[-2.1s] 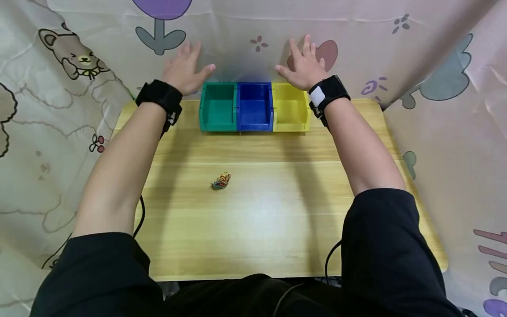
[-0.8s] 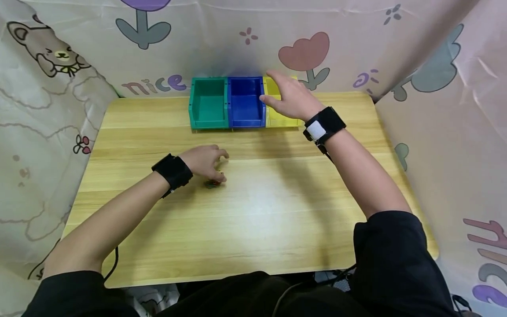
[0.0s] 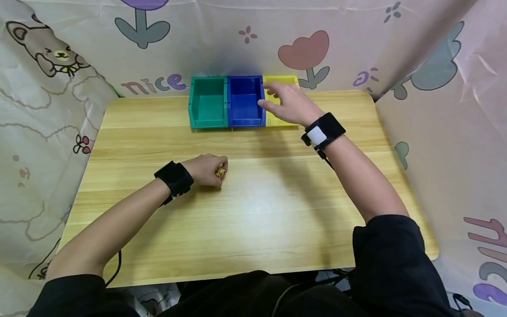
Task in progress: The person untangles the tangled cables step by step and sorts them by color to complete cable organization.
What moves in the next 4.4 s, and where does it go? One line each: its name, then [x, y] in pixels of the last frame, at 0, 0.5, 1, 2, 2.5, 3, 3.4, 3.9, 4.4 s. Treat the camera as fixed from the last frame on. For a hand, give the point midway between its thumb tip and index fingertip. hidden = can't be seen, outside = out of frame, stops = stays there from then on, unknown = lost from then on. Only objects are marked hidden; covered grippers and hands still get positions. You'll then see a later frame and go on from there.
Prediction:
tangled bundle of colored cables: [220, 173] [224, 163] [229, 148] [230, 123] [235, 130] [229, 132] [213, 135] [225, 135] [219, 134]
yellow cable: hidden hidden hidden hidden hidden [252, 123] [275, 118] [309, 111] [303, 120]
left hand: [224, 179] [230, 169] [240, 153] [241, 121] [254, 125] [246, 131] [233, 138] [241, 139] [234, 139]
right hand: [263, 91] [261, 104] [246, 120] [245, 127] [246, 129] [263, 112] unknown

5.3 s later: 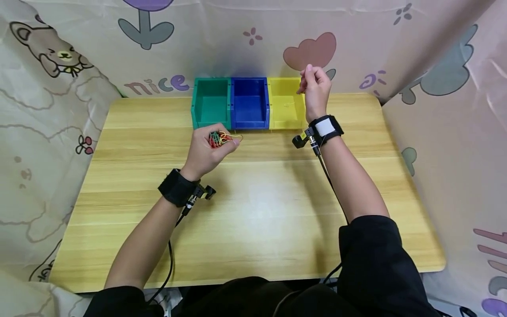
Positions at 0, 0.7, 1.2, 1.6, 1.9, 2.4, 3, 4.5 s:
tangled bundle of colored cables: [219, 138] [216, 139] [218, 140] [222, 138] [223, 137] [228, 137] [228, 132] [210, 129]
yellow cable: [298, 99] [291, 107] [286, 111] stops
left hand: [236, 143] [234, 143] [235, 143] [240, 140] [240, 136] [243, 135] [246, 122] [228, 124]
right hand: [309, 66] [298, 76] [309, 73] [292, 78] [270, 93] [240, 131] [237, 128] [233, 144]

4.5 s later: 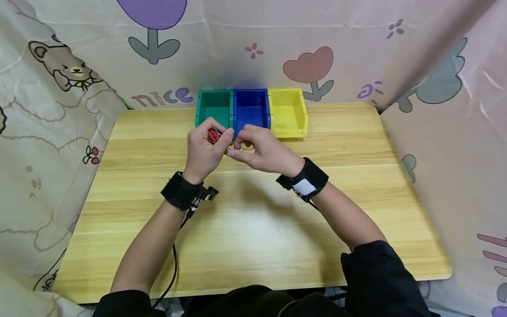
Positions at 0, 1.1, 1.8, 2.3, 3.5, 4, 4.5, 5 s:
tangled bundle of colored cables: [214, 137] [221, 150] [195, 139] [191, 132] [187, 139] [192, 137] [214, 139] [226, 133]
green cable: [240, 144] [283, 113] [278, 121] [233, 106] [209, 112] [211, 115] [213, 117] [216, 121]
left hand: [231, 132] [236, 150] [210, 137] [206, 128] [202, 133] [204, 128] [222, 136] [230, 126]
right hand: [236, 150] [286, 94] [287, 90] [240, 80] [211, 88] [210, 109] [216, 136] [236, 127]

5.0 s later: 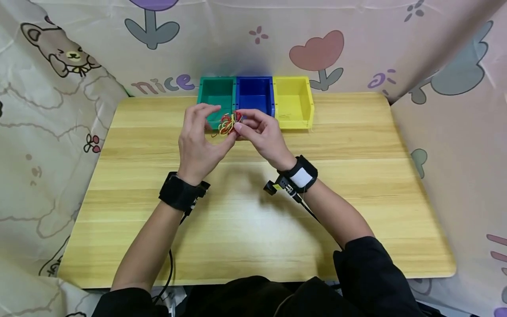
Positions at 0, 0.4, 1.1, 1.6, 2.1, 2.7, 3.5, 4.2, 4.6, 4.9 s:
tangled bundle of colored cables: [227, 124] [227, 136] [224, 138] [226, 141] [229, 144] [233, 146] [234, 140] [236, 146] [203, 139] [209, 137]
red cable: hidden hidden hidden hidden hidden hidden [242, 135] [251, 141] [274, 124] [294, 108]
left hand: [231, 117] [243, 126] [240, 127] [242, 133] [243, 140] [249, 144] [251, 141] [251, 141] [220, 131] [225, 131]
right hand: [238, 118] [234, 133] [239, 132] [239, 138] [242, 139] [250, 139] [255, 119] [275, 102] unknown

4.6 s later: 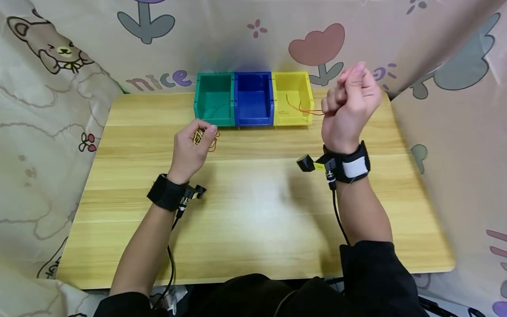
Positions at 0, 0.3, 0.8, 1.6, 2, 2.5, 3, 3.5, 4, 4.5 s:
tangled bundle of colored cables: [201, 137] [208, 136] [204, 140] [210, 139] [211, 141] [213, 138] [222, 137] [229, 135] [225, 136] [236, 138]
red cable: [279, 124] [300, 108] [272, 91] [251, 92] [250, 103] stops
left hand: [219, 130] [224, 129] [219, 132] [225, 134] [226, 134] [224, 128] [222, 120] [227, 121] [235, 123] [249, 135]

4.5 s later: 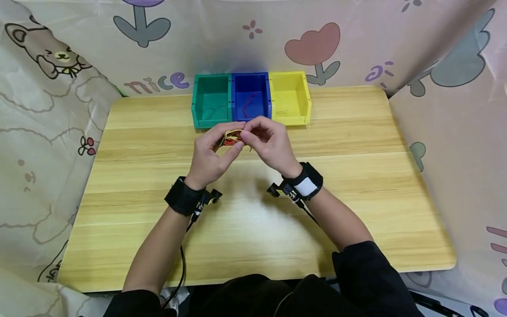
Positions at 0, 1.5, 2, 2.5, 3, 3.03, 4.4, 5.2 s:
tangled bundle of colored cables: [231, 138] [224, 149] [233, 147] [237, 143] [230, 149] [225, 148] [220, 145] [220, 146]
yellow cable: hidden [246, 137] [255, 128] [251, 131] [279, 131] [284, 129] [296, 97] [280, 110]
left hand: [244, 135] [235, 148] [241, 148] [247, 140] [238, 151] [235, 150] [232, 145] [232, 147]
right hand: [246, 133] [254, 140] [247, 130] [250, 123] [310, 100] [315, 98] [300, 77] [283, 84]

